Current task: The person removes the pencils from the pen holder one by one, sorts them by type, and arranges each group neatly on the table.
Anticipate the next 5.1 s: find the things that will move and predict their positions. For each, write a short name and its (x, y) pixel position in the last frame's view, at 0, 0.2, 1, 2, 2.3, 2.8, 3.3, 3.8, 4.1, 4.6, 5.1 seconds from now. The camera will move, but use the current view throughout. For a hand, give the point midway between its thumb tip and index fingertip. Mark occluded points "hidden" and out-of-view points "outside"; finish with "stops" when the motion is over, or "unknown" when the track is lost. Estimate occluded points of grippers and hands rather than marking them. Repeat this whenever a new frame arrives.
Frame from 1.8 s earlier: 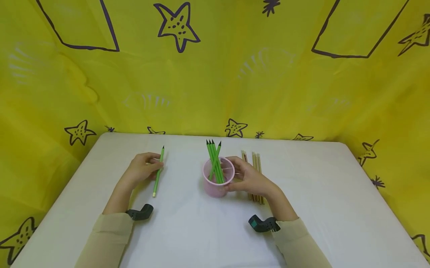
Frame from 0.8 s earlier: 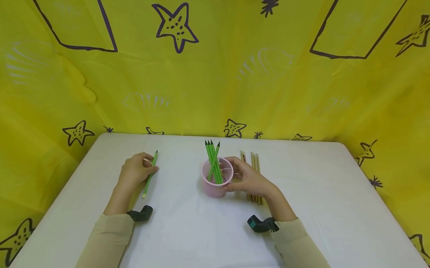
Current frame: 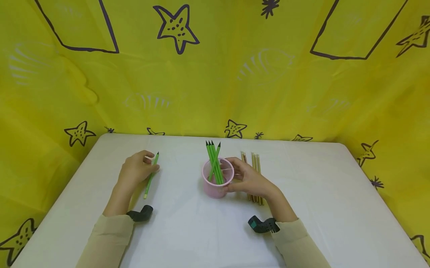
green pencil: (215, 162) (215, 162) (215, 162) (208, 160) (204, 157) (196, 150) (187, 147) (180, 148) (174, 147) (166, 148) (161, 150)
left hand: (158, 161) (162, 156) (216, 172) (216, 171) (213, 167) (200, 156) (190, 151) (183, 150) (176, 146) (168, 140) (164, 140)

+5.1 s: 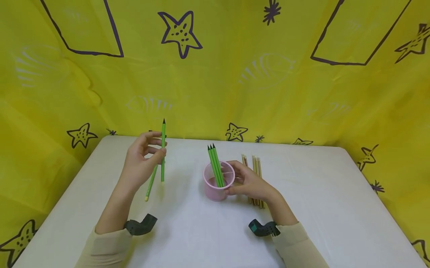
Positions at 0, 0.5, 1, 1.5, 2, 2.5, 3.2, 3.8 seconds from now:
green pencil: (163, 152) (165, 159) (165, 167) (163, 172) (161, 175) stops
left hand: (167, 142) (169, 149) (170, 155) (169, 161) (167, 164) (166, 167) (165, 169) (171, 166)

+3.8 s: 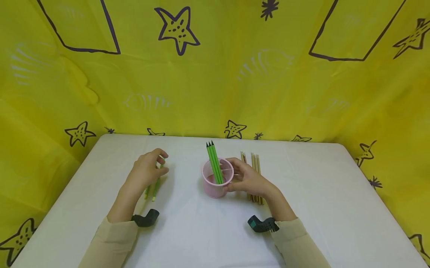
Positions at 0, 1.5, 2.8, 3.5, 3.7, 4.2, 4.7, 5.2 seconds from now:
green pencil: (212, 165) (212, 165) (209, 164) (203, 159) (202, 157) (197, 154) (189, 152) (186, 153)
left hand: (170, 164) (216, 173) (212, 166) (206, 158) (204, 156) (198, 150) (190, 147) (187, 147)

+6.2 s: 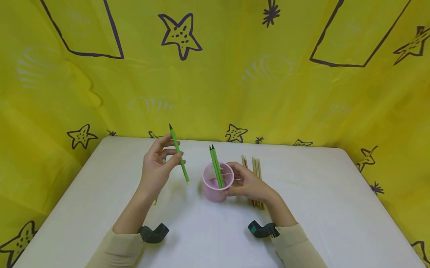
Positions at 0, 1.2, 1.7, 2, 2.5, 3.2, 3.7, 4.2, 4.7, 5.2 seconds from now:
green pencil: (179, 154) (157, 158) (154, 166) (155, 169) (155, 175) (156, 177) (157, 179) (161, 179) stops
left hand: (181, 145) (161, 146) (161, 155) (161, 158) (162, 162) (162, 165) (160, 165) (171, 157) (201, 164) (220, 178)

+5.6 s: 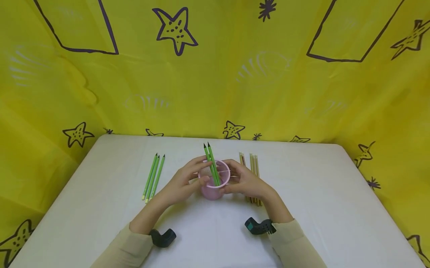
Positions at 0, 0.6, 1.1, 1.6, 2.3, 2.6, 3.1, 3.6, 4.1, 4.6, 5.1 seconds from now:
green pencil: (211, 166) (205, 163) (197, 155) (189, 150) (174, 151) (164, 150) (143, 150) (139, 157) (139, 162) (139, 171) (140, 176)
left hand: (214, 172) (207, 164) (200, 158) (191, 152) (179, 149) (167, 143) (147, 137) (145, 143) (146, 149) (148, 157) (149, 162)

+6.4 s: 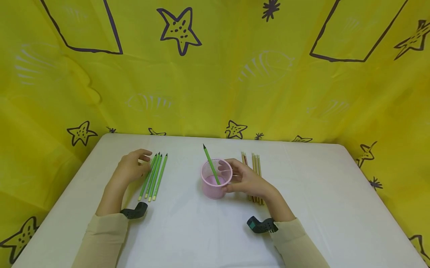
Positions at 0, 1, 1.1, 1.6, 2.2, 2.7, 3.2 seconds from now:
green pencil: (212, 166) (212, 166) (212, 166) (211, 165) (198, 153) (171, 142) (146, 146)
left hand: (153, 160) (212, 169) (214, 170) (212, 166) (199, 155) (172, 142) (150, 139)

